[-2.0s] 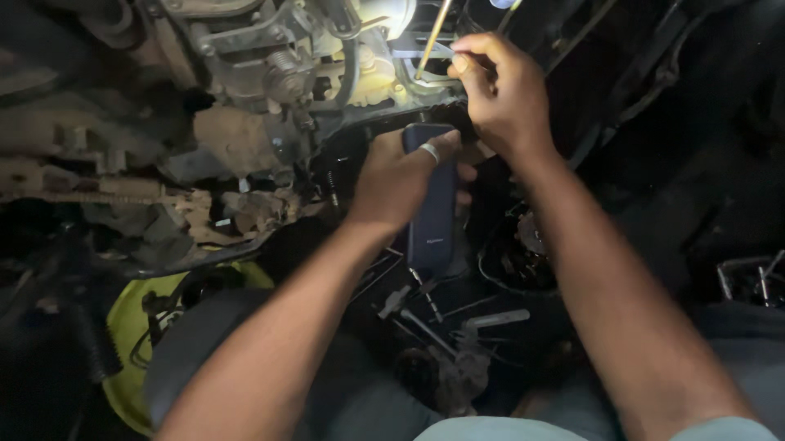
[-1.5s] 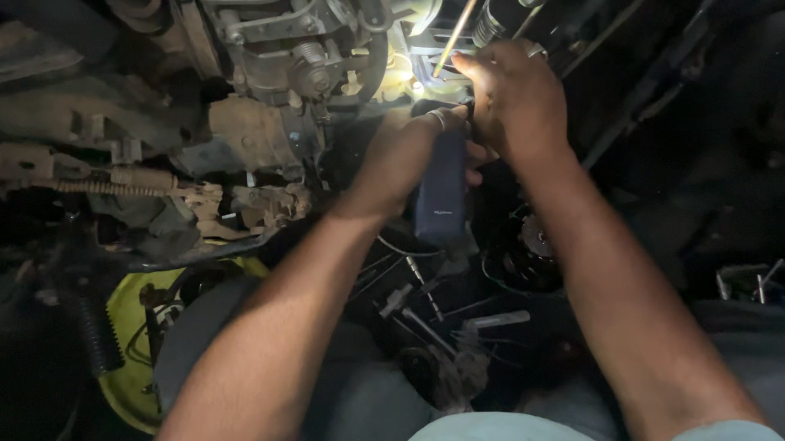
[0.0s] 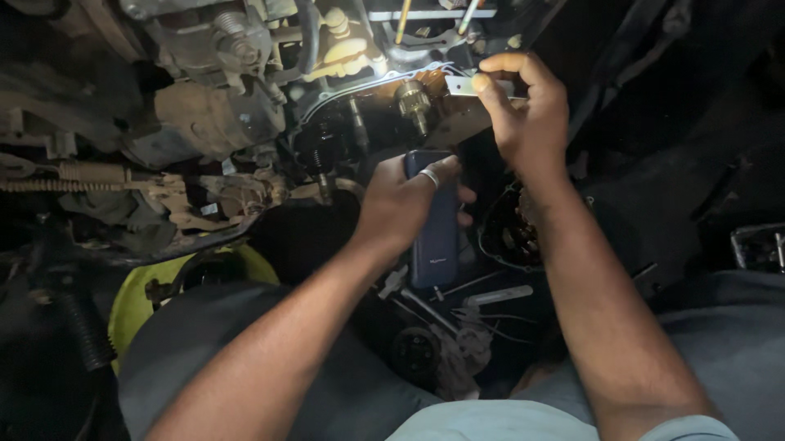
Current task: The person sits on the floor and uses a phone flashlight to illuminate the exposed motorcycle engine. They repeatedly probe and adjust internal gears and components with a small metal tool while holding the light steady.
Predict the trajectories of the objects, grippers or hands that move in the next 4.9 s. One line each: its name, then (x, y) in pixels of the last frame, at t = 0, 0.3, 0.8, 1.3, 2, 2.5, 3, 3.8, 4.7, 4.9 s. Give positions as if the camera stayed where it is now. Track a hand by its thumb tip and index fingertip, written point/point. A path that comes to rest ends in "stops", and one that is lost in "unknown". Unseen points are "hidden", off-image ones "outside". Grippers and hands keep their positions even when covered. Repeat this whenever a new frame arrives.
dark blue phone with flashlight: (434, 220) (421, 218) (390, 207) (344, 233) (421, 274) (523, 258) (357, 297) (345, 228) (351, 244) (380, 253)
small flat metal blade: (473, 86) (442, 85) (403, 81) (343, 109) hidden hidden hidden (331, 108) (418, 87) (444, 77)
left hand: (450, 156)/(459, 171) (435, 155)/(444, 171) (399, 148)/(410, 158) (343, 172)/(360, 181) (441, 205)/(457, 208) (577, 175)/(593, 177) (369, 226)/(389, 227) (339, 168)/(358, 176) (348, 179)/(367, 189) (388, 187)/(406, 201)
right hand: (480, 79)/(486, 70) (455, 82)/(460, 75) (406, 81)/(410, 77) (357, 104)/(363, 103) (400, 193)/(401, 184) (445, 247)/(457, 220) (414, 190)/(406, 171) (345, 117)/(338, 109) (424, 96)/(430, 93) (447, 89)/(452, 85)

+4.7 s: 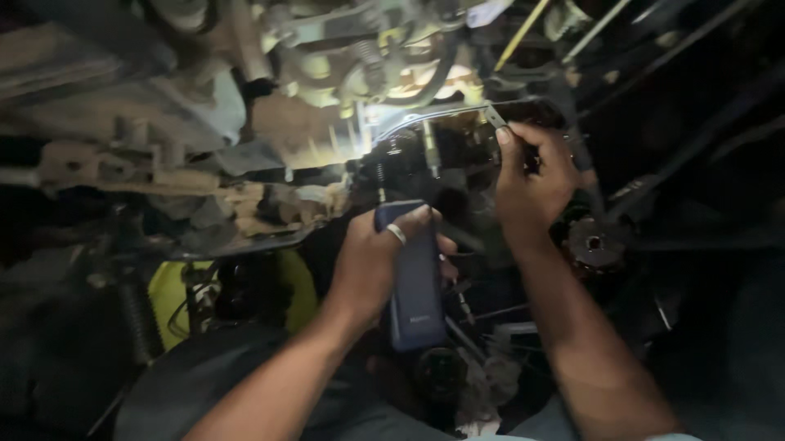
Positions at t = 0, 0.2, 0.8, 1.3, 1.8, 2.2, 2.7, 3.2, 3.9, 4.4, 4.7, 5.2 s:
dark blue phone with flashlight: (413, 276) (443, 289) (452, 283) (441, 287) (461, 291) (467, 288) (460, 289) (461, 296) (413, 261) (409, 263) (406, 272) (403, 276)
small flat metal blade: (497, 120) (527, 114) (485, 120) (533, 107) (533, 105) (497, 115) (502, 115) (479, 111) (427, 122) (463, 116) (400, 152) (467, 128)
left hand: (421, 210)/(436, 221) (461, 224)/(474, 238) (474, 221)/(482, 236) (461, 224)/(471, 240) (486, 231)/(493, 245) (491, 228)/(498, 243) (487, 229)/(493, 242) (491, 237)/(497, 248) (417, 196)/(430, 206) (415, 201)/(430, 212) (413, 210)/(429, 223) (407, 210)/(428, 225)
right hand: (501, 131)/(508, 128) (528, 127)/(533, 123) (489, 120)/(492, 117) (536, 113)/(540, 110) (546, 116)/(554, 111) (522, 117)/(528, 110) (506, 115)/(511, 109) (502, 117)/(509, 112) (450, 126)/(450, 124) (466, 128)/(470, 122) (413, 163)/(417, 158) (469, 132)/(469, 135)

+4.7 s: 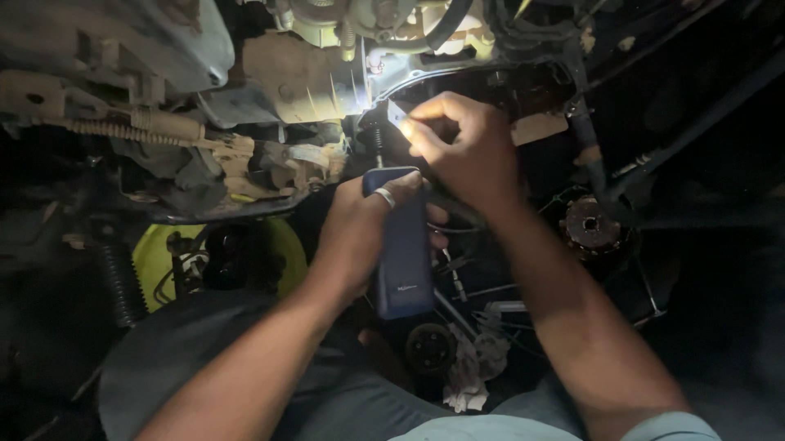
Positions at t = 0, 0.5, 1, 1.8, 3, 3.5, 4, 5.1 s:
dark blue phone with flashlight: (401, 243) (397, 246) (406, 253) (468, 273) (490, 255) (493, 249) (529, 250) (525, 250)
small flat metal blade: (399, 116) (471, 92) (488, 90) (554, 80) (535, 77) (517, 83) (567, 106) (564, 111)
left hand: (411, 176)/(427, 192) (405, 176)/(426, 194) (419, 183)/(437, 198) (502, 207)/(505, 230) (521, 192)/(527, 211) (528, 185)/(534, 201) (568, 189)/(569, 207) (565, 193)/(564, 207)
right hand: (412, 128)/(416, 123) (473, 96)/(472, 100) (495, 94)/(494, 100) (558, 91)/(566, 90) (544, 80)/(549, 79) (535, 87)/(539, 84) (567, 115)/(571, 108) (565, 118)/(571, 111)

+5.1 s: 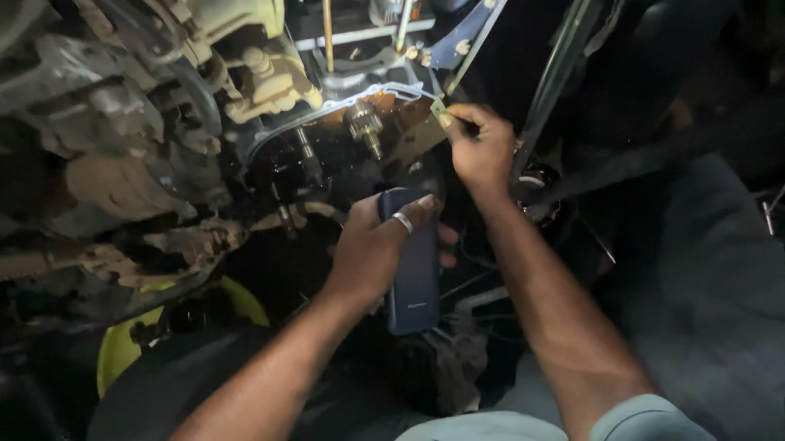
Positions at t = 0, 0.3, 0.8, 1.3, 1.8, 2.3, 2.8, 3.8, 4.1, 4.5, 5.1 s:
dark blue phone with flashlight: (412, 261) (412, 266) (406, 265) (405, 267) (404, 269) (401, 275) (418, 277) (408, 277) stops
small flat metal blade: (439, 110) (445, 108) (437, 105) (441, 109) (415, 98) (431, 98) (437, 144) (425, 141) stops
left hand: (427, 199)/(440, 209) (430, 205)/(440, 217) (425, 205)/(434, 215) (422, 206)/(432, 217) (419, 208)/(431, 217) (418, 213)/(429, 224) (435, 221)/(450, 232) (425, 222)/(439, 232) stops
right hand: (443, 117)/(446, 108) (449, 119)/(451, 112) (442, 110)/(445, 103) (436, 107)/(439, 102) (422, 98)/(427, 94) (437, 102)/(441, 98) (439, 141)/(439, 134) (431, 137)/(431, 131) (435, 131)/(436, 125) (433, 134)/(435, 129) (433, 128)/(435, 123)

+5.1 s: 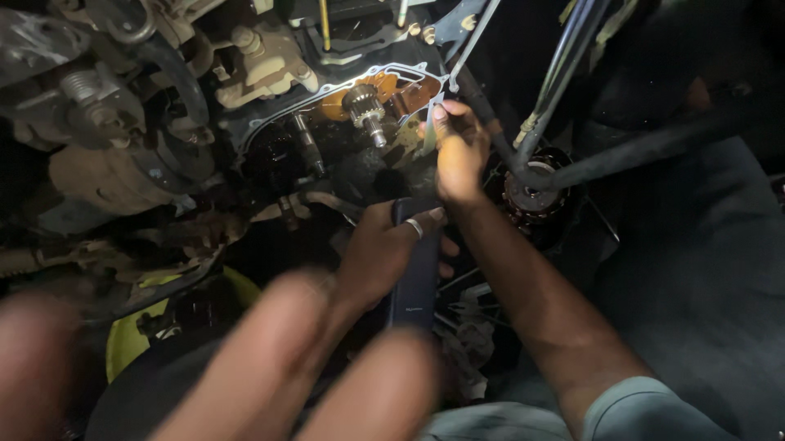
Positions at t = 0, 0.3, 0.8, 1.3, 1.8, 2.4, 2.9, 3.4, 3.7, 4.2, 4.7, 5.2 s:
dark blue phone with flashlight: (415, 266) (413, 265) (410, 264) (405, 255) (408, 257) (416, 253) (417, 253) (414, 252) (416, 249) (421, 242) (423, 245) (410, 243)
small flat metal blade: (433, 120) (433, 120) (432, 120) (424, 108) (429, 113) (431, 117) (428, 111) (431, 120) (435, 112) (446, 99) (423, 68) (378, 72)
left hand: (436, 211)/(447, 220) (439, 212)/(450, 220) (433, 207)/(444, 214) (427, 202)/(439, 213) (432, 203)/(445, 213) (440, 199)/(448, 207) (437, 201)/(447, 209) (435, 198)/(444, 207) (437, 199)/(443, 206) (442, 198)/(445, 203) (444, 193)/(450, 202) (429, 191)/(440, 195)
right hand: (438, 109)/(439, 104) (439, 112)/(440, 108) (436, 112)/(438, 108) (432, 102)/(434, 97) (436, 105)/(439, 101) (439, 104)/(441, 99) (435, 109)/(438, 104) (437, 113)/(439, 108) (442, 104)/(445, 98) (449, 91)/(450, 87) (435, 89)/(432, 72) (395, 85)/(394, 73)

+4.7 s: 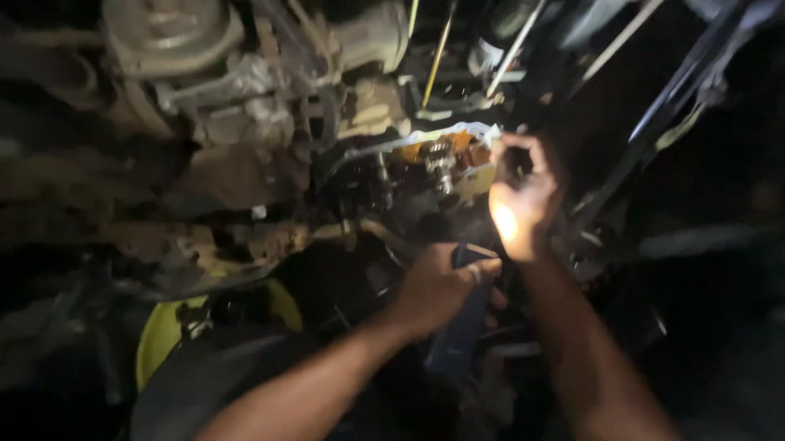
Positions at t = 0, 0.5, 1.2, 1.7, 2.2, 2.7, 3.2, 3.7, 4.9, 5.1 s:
dark blue phone with flashlight: (464, 312) (452, 309) (415, 304) (410, 287) (410, 248) (407, 307) (400, 310) (429, 325) stops
small flat metal blade: (493, 136) (451, 134) (460, 150) (466, 150) (443, 140) (420, 137) (457, 141) (489, 146) (476, 151) (515, 139)
left hand: (496, 263)/(500, 273) (482, 259)/(492, 264) (436, 249)/(443, 260) (440, 258)/(437, 268) (442, 239)/(430, 238) (438, 251)/(443, 259) (431, 255)/(439, 266) (468, 272)/(466, 286) stops
right hand: (501, 158)/(502, 141) (464, 148)/(467, 137) (464, 153)/(468, 142) (466, 159)/(463, 151) (449, 142)/(453, 129) (427, 142)/(432, 137) (412, 151)/(413, 148) (492, 149)/(501, 145) (481, 166)/(483, 151) (510, 149)/(510, 137)

